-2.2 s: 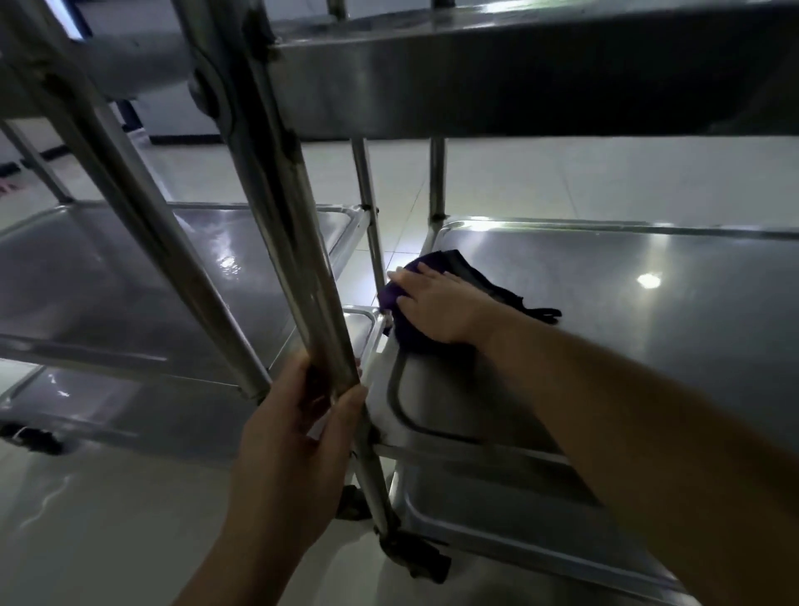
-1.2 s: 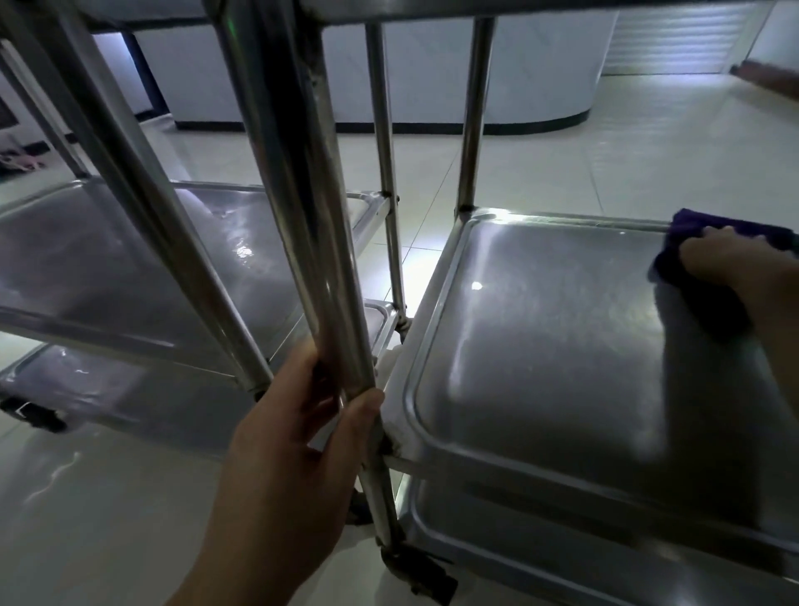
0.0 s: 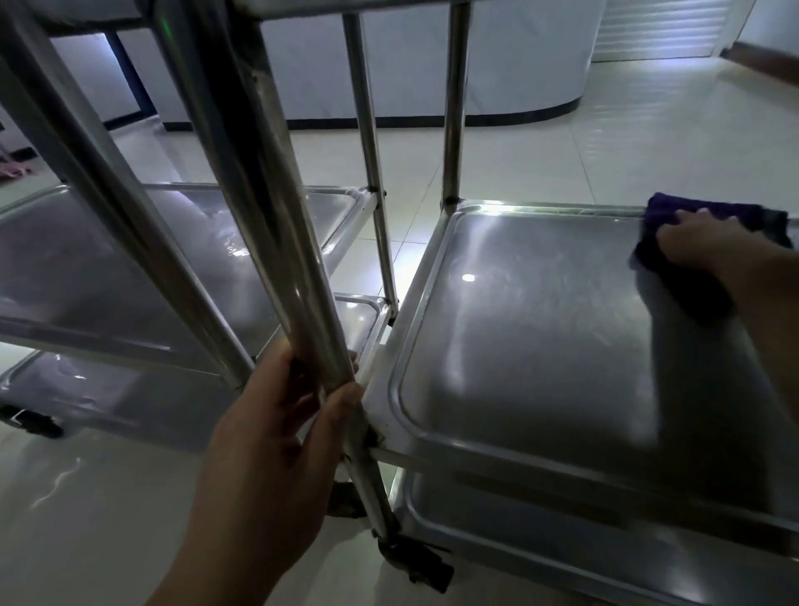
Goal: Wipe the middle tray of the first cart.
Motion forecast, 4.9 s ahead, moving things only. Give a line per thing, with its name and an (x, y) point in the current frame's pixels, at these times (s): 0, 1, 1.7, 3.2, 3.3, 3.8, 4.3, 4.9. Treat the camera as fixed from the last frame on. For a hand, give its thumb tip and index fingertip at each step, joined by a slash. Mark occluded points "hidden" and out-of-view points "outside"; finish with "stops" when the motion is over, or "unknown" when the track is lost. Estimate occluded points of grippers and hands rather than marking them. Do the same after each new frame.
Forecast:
purple and black cleaning cloth: (709, 244) (531, 384) (606, 418) outside outside outside outside outside
left hand: (350, 384)/(340, 347) (348, 391)/(343, 363) (353, 385)/(345, 362) outside outside outside outside outside
right hand: (659, 234)/(670, 239) (462, 401)/(465, 345) (516, 420)/(530, 359) outside outside outside outside outside

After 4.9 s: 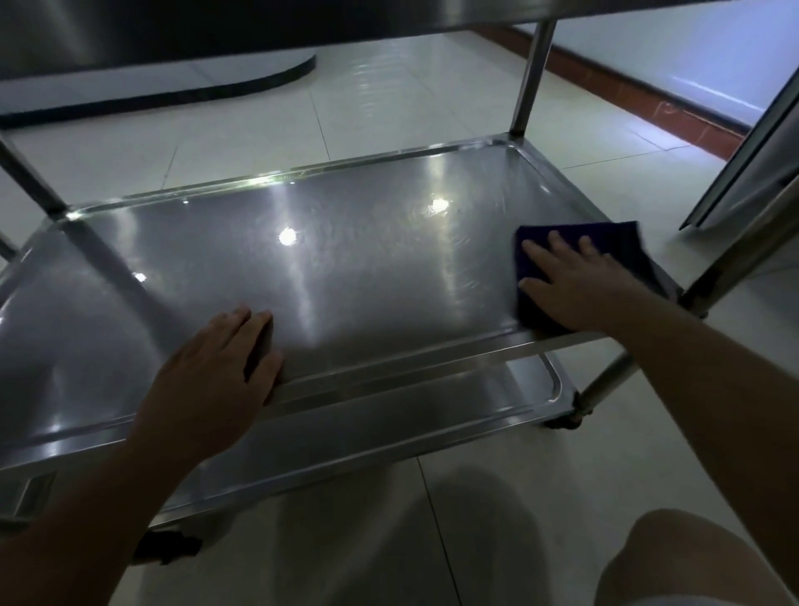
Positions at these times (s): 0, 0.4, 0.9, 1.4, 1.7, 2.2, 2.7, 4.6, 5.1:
purple and black cleaning cloth: (584, 269) (530, 271) (557, 209) (299, 249) (384, 214) (448, 194) (285, 227) (340, 190) (418, 174)
left hand: (275, 353)/(262, 317) (277, 351)/(265, 314) (274, 351)/(264, 310) (280, 349)/(267, 301) (277, 349)/(268, 303) (276, 348)/(269, 302) (271, 346)/(271, 301) (298, 304)/(287, 266) (296, 301)/(285, 260)
right hand: (521, 279)/(527, 245) (480, 278)/(478, 239) (509, 207)/(528, 187) (258, 268)/(244, 243) (334, 223)/(338, 199) (401, 192)/(415, 174) (237, 242)/(234, 216) (305, 201)/(305, 179) (377, 176)/(392, 165)

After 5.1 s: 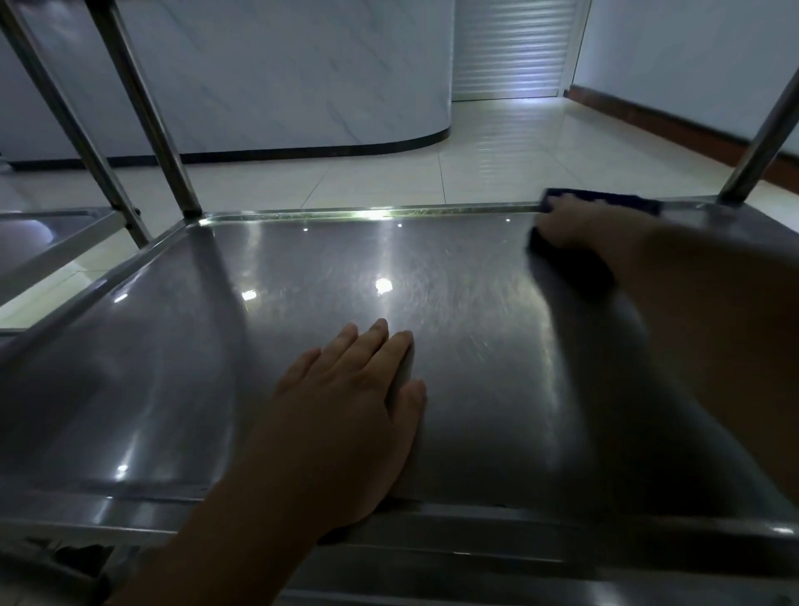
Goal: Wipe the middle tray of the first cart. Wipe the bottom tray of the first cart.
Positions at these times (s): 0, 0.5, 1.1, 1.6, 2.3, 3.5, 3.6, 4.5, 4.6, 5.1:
purple and black cleaning cloth: (589, 231) (431, 231) (702, 224) (712, 231) (767, 248) outside outside outside outside outside
left hand: (418, 374)/(410, 308) (426, 377)/(417, 311) (428, 387)/(419, 321) (429, 386)/(414, 322) (433, 389)/(416, 322) (433, 379)/(414, 339) (438, 379)/(423, 345) outside outside outside
right hand: (534, 225)/(552, 217) (402, 233)/(401, 223) (658, 215)/(654, 206) (667, 226)/(662, 223) (730, 241)/(738, 228) outside outside (655, 569)/(624, 570) (726, 567)/(691, 554) (718, 597)/(709, 564)

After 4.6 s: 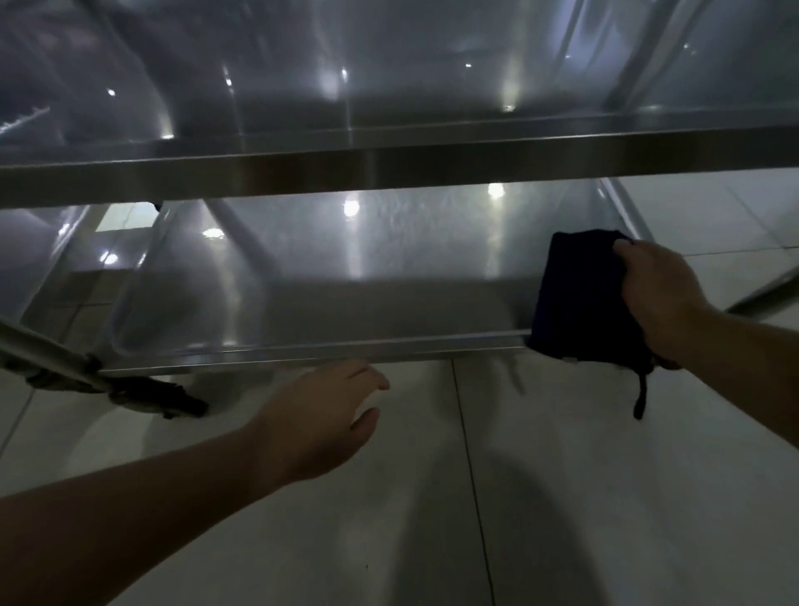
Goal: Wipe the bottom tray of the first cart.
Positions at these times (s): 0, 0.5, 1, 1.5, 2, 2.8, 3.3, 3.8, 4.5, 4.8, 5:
purple and black cleaning cloth: (592, 300) (617, 303) (518, 316) (640, 286) (467, 281) (479, 253) (527, 268) (450, 301) (354, 310) (308, 308) (405, 291)
left hand: (375, 407)/(388, 381) (396, 417)/(398, 350) (393, 430)/(400, 348) (390, 426)/(403, 348) (394, 419)/(406, 337) (395, 429)/(407, 344) (392, 420)/(408, 341) (370, 402)/(384, 338) (246, 431)/(229, 352) (243, 430)/(232, 353) (240, 428)/(230, 351)
right hand: (616, 244)/(593, 251) (610, 289)/(608, 277) (491, 326)/(475, 295) (609, 269)/(621, 243) (441, 297)/(430, 261) (438, 254)/(442, 222) (486, 261)/(498, 230) (404, 301)/(419, 263) (305, 314)/(328, 276) (263, 321)/(275, 281) (365, 290)/(382, 255)

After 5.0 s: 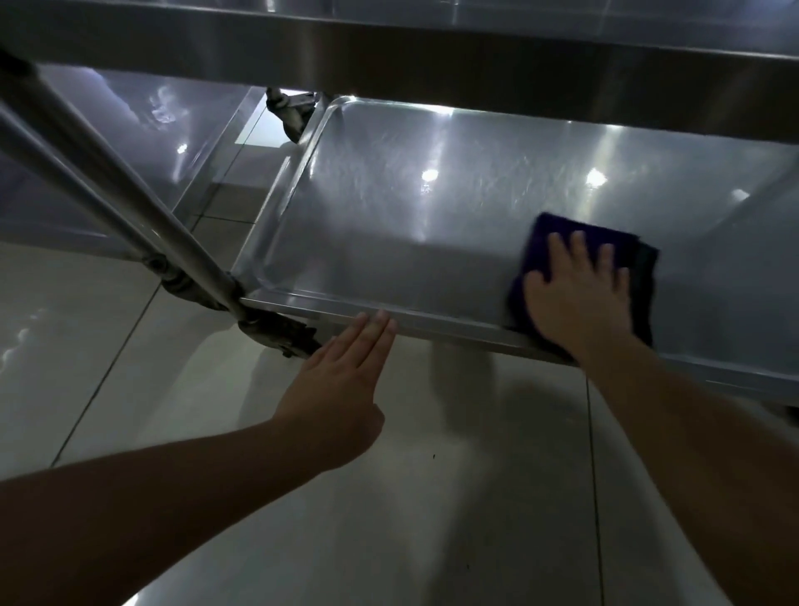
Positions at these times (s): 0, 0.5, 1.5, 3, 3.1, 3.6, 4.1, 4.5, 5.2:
purple and black cleaning cloth: (584, 285) (426, 238) (391, 239) (351, 198) (411, 185) (289, 234) (527, 303) (321, 296) (570, 335)
left hand: (379, 395)/(390, 310) (386, 398)/(386, 312) (215, 282)/(163, 240) (194, 253)/(186, 232) (193, 253)/(186, 232) (192, 258)/(183, 235) (193, 259)/(186, 245) (191, 257)/(182, 247) (199, 256)/(190, 257)
right hand: (537, 273)/(561, 236) (375, 232)/(395, 196) (342, 247)/(349, 207) (308, 201)/(319, 168) (364, 183)/(385, 157) (235, 253)/(231, 223) (475, 293)/(498, 257) (264, 321)/(275, 270) (533, 354)/(540, 320)

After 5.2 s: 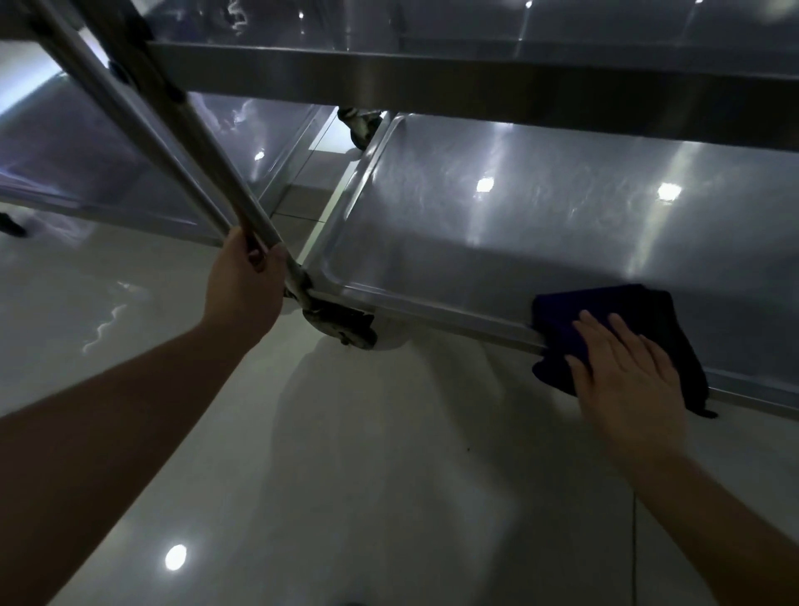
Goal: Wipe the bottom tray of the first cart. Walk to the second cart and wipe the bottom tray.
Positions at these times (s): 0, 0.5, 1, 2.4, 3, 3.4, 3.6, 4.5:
purple and black cleaning cloth: (615, 340) (609, 349) outside hidden hidden hidden hidden hidden
left hand: (278, 243)/(271, 244) (410, 342)/(385, 328) (658, 527)/(555, 390) unknown
right hand: (575, 356)/(586, 324) (588, 336)/(585, 335) outside unknown

